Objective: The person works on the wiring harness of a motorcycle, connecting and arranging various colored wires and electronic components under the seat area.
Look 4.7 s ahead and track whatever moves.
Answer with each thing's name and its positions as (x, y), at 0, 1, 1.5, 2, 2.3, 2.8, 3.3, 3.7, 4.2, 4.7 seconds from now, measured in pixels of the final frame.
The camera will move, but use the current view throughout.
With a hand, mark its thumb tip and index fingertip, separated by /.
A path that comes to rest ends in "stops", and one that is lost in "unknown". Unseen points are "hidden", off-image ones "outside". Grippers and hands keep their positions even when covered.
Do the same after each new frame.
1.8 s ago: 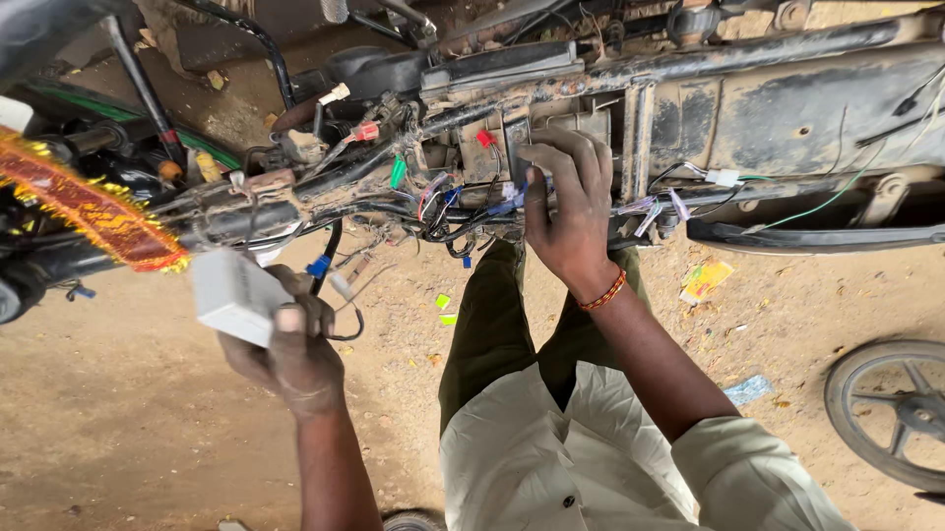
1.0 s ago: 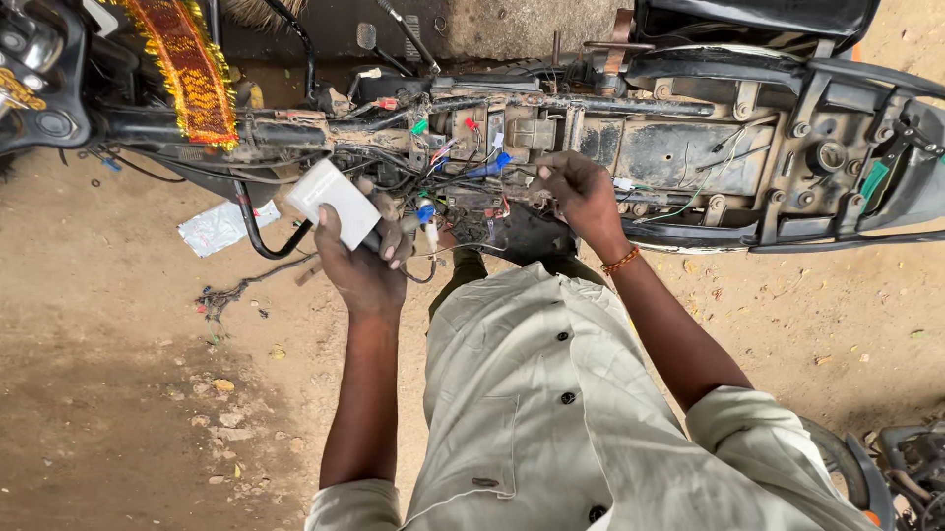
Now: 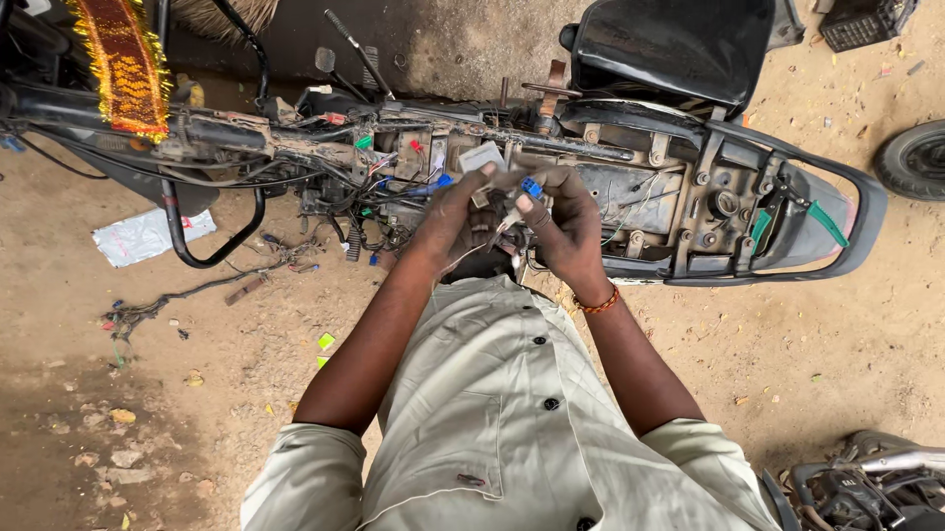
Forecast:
white electronic module with cable and plugs: (481, 162) (519, 225) (577, 226) (585, 229) (584, 223) (567, 222) (504, 198) (458, 192) (476, 187) (480, 182)
left hand: (483, 167)/(495, 184) (502, 213)/(506, 206) (431, 197)/(434, 183) (439, 196)/(438, 180) (442, 198)/(437, 181) (439, 199)/(434, 183) (436, 205)/(431, 178) (448, 199)/(439, 185) (435, 199)/(436, 185) (442, 196)/(440, 179)
right hand: (518, 207)/(524, 188) (543, 232)/(541, 212) (567, 230)/(575, 216) (566, 227)/(570, 211) (557, 229)/(559, 212) (546, 221)/(551, 207) (500, 207)/(497, 190) (436, 195)/(446, 181) (451, 186)/(467, 185) (460, 184)/(460, 187)

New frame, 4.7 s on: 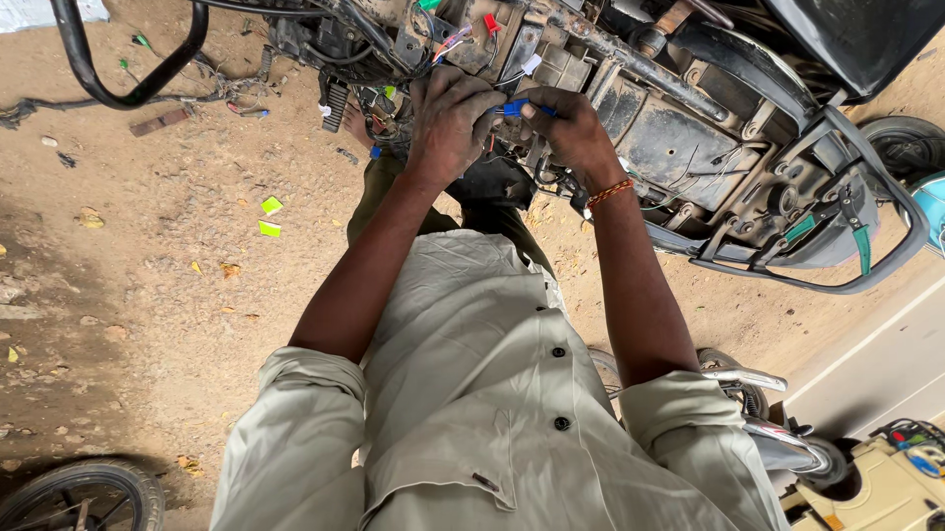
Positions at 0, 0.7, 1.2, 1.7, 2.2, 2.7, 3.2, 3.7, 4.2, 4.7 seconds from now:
white electronic module with cable and plugs: (546, 112) (543, 115) (541, 116) (538, 133) (545, 156) (534, 176) (543, 181) (540, 198) stops
wiring harness with colored connectors: (470, 74) (462, 72) (466, 88) (468, 82) (472, 82) (451, 57) (449, 42) (483, 54) (465, 48) (446, 23)
left hand: (495, 119)/(501, 97) (492, 123)/(496, 92) (455, 113)/(460, 72) (404, 81)/(393, 40) (433, 72)/(419, 39) (406, 59)/(385, 37) (413, 45)/(403, 29) (444, 25)/(420, 24) (426, 51)/(423, 33) (402, 19)/(398, 10)
right hand: (521, 108)/(516, 108) (518, 102)/(515, 107) (516, 112)/(518, 109) (516, 136)/(524, 108) (525, 156)/(545, 126) (520, 181)/(528, 163) (527, 183)/(534, 173) (529, 193)/(529, 187) stops

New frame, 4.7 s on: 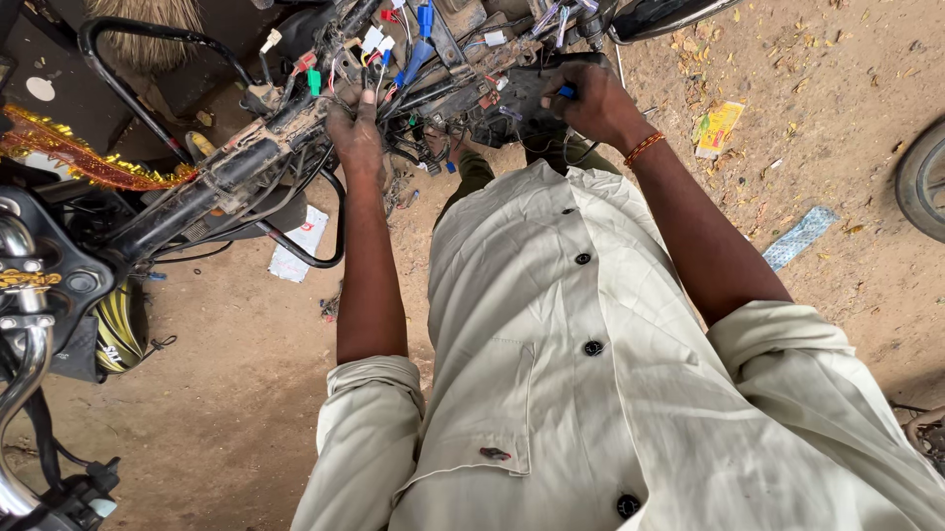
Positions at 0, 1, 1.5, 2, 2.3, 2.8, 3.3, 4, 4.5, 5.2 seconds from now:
white electronic module with cable and plugs: (565, 93) (562, 96) (561, 95) (560, 94) (564, 93) (573, 87) (567, 94) (563, 99) (565, 68) (568, 12)
wiring harness with colored connectors: (375, 74) (384, 79) (390, 82) (408, 58) (410, 52) (394, 54) (393, 61) (390, 74) (413, 55) (384, 67)
left hand: (369, 95)/(364, 93) (376, 103)/(374, 99) (401, 102)/(372, 95) (395, 86)/(387, 88) (393, 89)/(380, 77) (395, 91)/(372, 76) (384, 100)/(372, 92) (369, 92)/(367, 84) (418, 61)/(408, 63) (418, 46)/(408, 51)
right hand: (546, 104)/(550, 96) (548, 105)/(548, 100) (545, 108)/(548, 101) (545, 106)/(549, 99) (548, 105)/(553, 97) (556, 98)/(565, 89) (550, 104)/(558, 95) (544, 113)/(553, 105) (545, 74)/(553, 84) (574, 4)/outside

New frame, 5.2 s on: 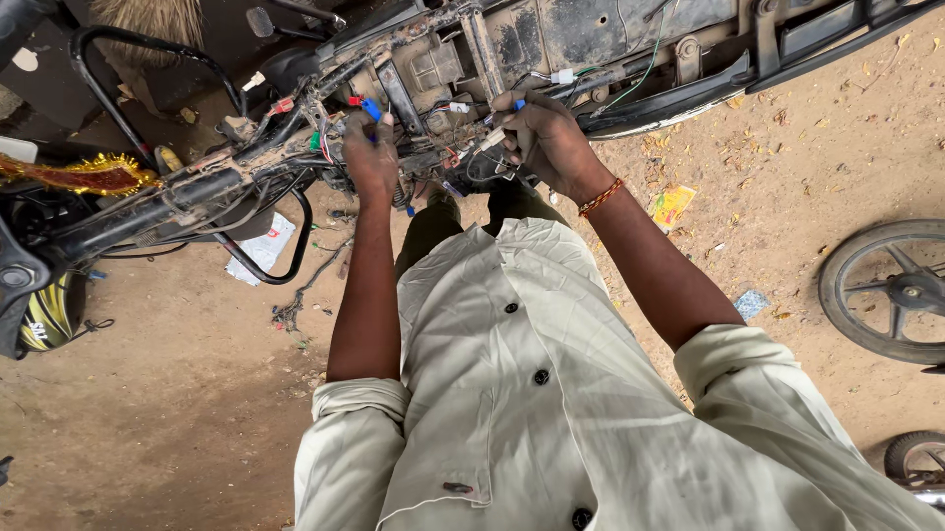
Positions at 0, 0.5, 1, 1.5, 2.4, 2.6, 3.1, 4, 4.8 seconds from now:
white electronic module with cable and plugs: (511, 127) (487, 129) (468, 136) (447, 134) (468, 135) (468, 128) (428, 146) (440, 148) (482, 170)
wiring harness with colored connectors: (354, 127) (362, 143) (367, 143) (368, 144) (401, 135) (387, 138) (367, 160) (362, 162) (380, 157)
left hand: (386, 116)/(378, 119) (407, 136)/(410, 133) (429, 138)/(435, 135) (427, 132)/(432, 126) (384, 126)/(388, 124) (373, 143)/(382, 127) (350, 166)/(344, 139) (346, 158)/(348, 138) (408, 197)/(381, 188)
right hand: (516, 122)/(502, 108) (495, 122)/(473, 96) (474, 122)/(461, 92) (433, 153)/(436, 116) (459, 148)/(467, 147) (458, 140)/(465, 140) (420, 156)/(425, 158) (434, 159)/(434, 160) (472, 139)/(470, 146)

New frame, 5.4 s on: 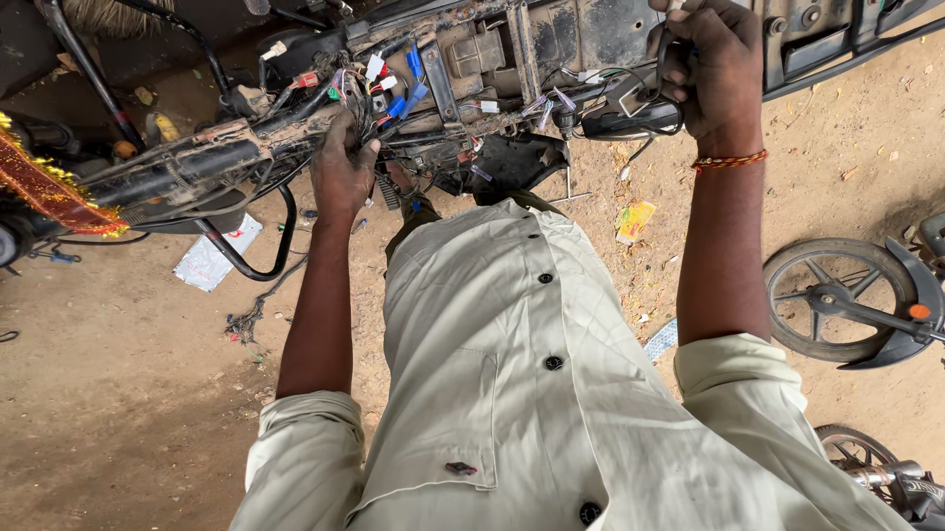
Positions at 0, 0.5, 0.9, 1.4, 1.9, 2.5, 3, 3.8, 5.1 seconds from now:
white electronic module with cable and plugs: (638, 91) (607, 46) (587, 18) (585, 10) (585, 10) hidden hidden hidden hidden
wiring harness with colored connectors: (372, 103) (380, 101) (377, 105) (382, 107) (368, 99) (373, 108) (375, 106) (398, 94) (397, 83)
left hand: (373, 145)/(350, 113) (378, 148)/(355, 130) (375, 149)/(355, 135) (390, 145)/(373, 140) (374, 124)/(360, 130) (373, 145)/(376, 131) (373, 145)/(371, 121) (368, 85)/(373, 71) (383, 119)/(377, 89)

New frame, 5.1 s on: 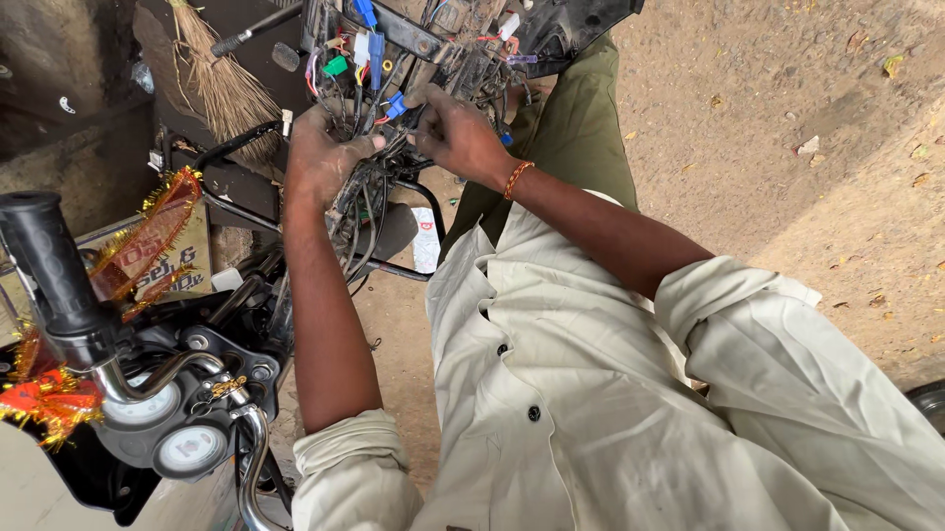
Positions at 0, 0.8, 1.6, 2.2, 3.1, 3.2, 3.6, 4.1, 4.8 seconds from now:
wiring harness with colored connectors: (366, 103) (365, 94) (373, 105) (309, 130) (327, 126) (329, 123) (353, 113) (369, 125) (386, 134)
left hand: (379, 144)/(361, 118) (363, 122)/(364, 108) (376, 125)/(375, 118) (342, 171)/(322, 146) (359, 173)/(338, 147) (359, 169)/(343, 141) (374, 154)/(363, 123) (392, 171)/(375, 142) (392, 161)/(381, 153)
right hand: (424, 141)/(423, 116) (427, 117)/(426, 65) (564, 74)/(566, 83) (564, 79)/(565, 81) (562, 106)/(558, 107) (542, 124)/(542, 124) (463, 183)/(460, 170) (452, 181)/(442, 148) (428, 176)/(419, 130)

